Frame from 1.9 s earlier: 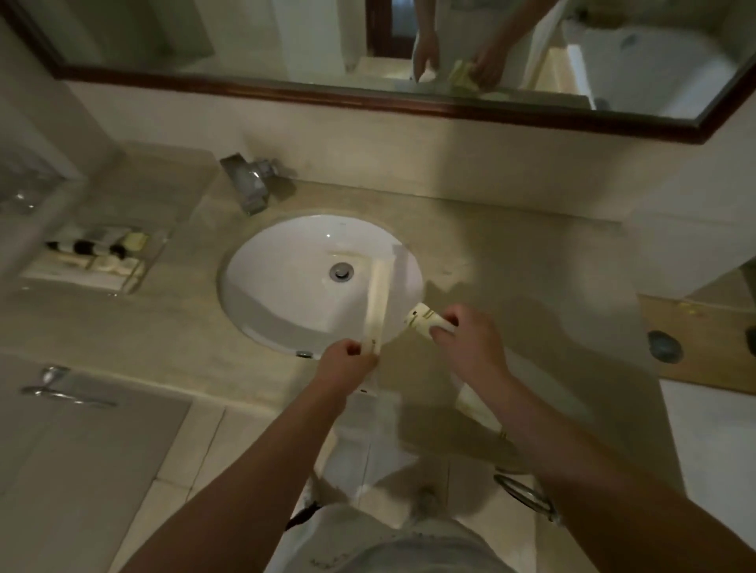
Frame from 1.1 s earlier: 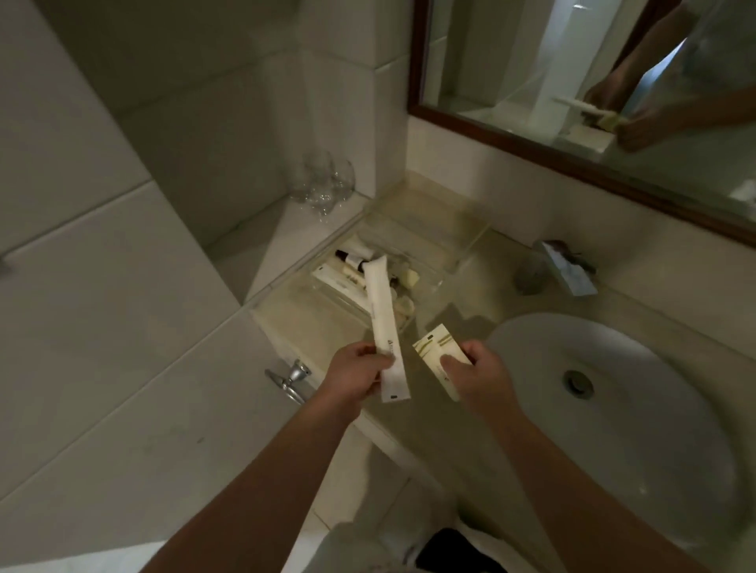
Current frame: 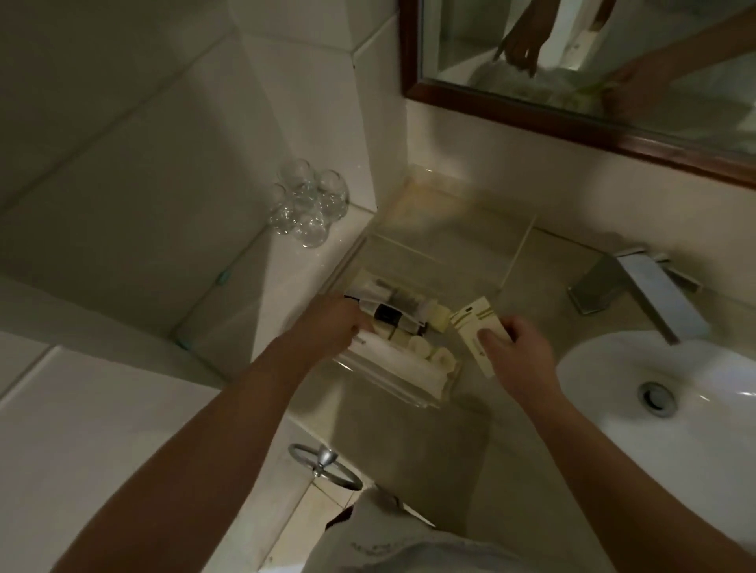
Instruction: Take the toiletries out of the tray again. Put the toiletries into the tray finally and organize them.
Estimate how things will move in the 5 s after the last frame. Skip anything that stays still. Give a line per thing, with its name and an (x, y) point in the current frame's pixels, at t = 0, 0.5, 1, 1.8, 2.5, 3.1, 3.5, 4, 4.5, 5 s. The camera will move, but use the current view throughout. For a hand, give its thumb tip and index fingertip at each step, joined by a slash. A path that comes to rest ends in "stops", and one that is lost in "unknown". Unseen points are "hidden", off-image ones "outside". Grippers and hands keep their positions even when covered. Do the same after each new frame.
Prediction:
long white toiletry packet: (392, 360) (358, 343) stops
small yellow striped packet: (483, 333) (424, 335) (391, 303) (373, 303) (364, 310) (357, 310) stops
left hand: (351, 327)/(373, 328) (354, 338)/(377, 338) (394, 382)/(399, 352) (414, 391)/(426, 369) (373, 360)/(387, 340) (360, 341)/(355, 311) (359, 346)/(355, 322) (399, 360)/(399, 326) (709, 544)/(731, 507) outside
right hand: (485, 330)/(486, 328) (439, 330)/(428, 324) (398, 290)/(397, 287) (384, 291)/(379, 287) (378, 299)/(371, 289) (367, 307)/(362, 309) (365, 318)/(360, 311) (446, 344)/(441, 328) outside outside

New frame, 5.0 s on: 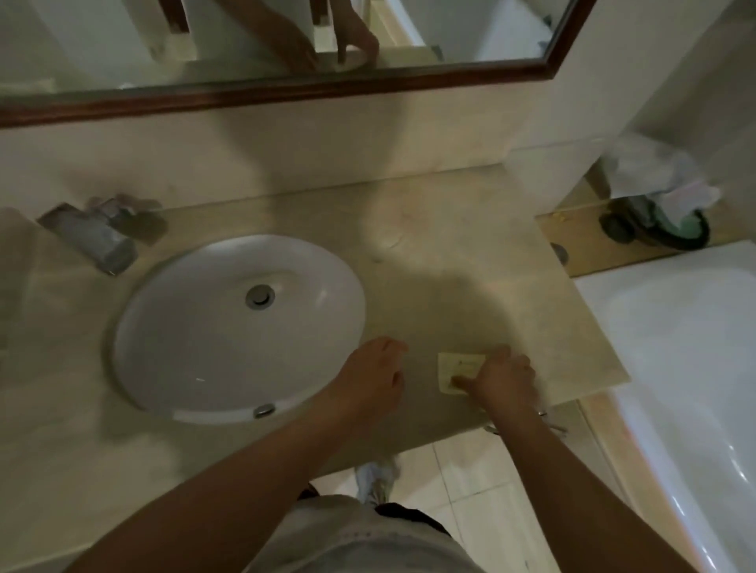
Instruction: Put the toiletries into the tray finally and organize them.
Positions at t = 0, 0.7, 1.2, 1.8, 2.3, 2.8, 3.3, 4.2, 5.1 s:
small yellow striped packet: (465, 373) (54, 373) outside outside outside outside outside stops
left hand: (397, 368)/(404, 341) (109, 360)/(97, 358) outside outside outside outside outside outside outside
right hand: (453, 380)/(498, 360) (138, 363)/(138, 328) outside outside outside outside outside outside outside

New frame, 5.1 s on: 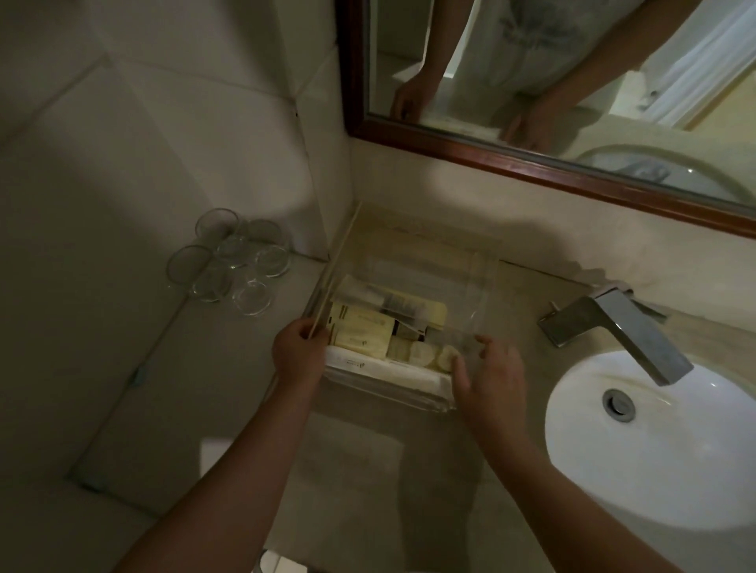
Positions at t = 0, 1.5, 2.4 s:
clear acrylic toiletry tray: (392, 345) (400, 322) (406, 293)
left hand: (326, 331)/(323, 324) (325, 310)/(326, 304) (361, 303)/(327, 281)
right hand: (455, 356)/(472, 341) (428, 386)/(480, 329) (439, 339)/(489, 307)

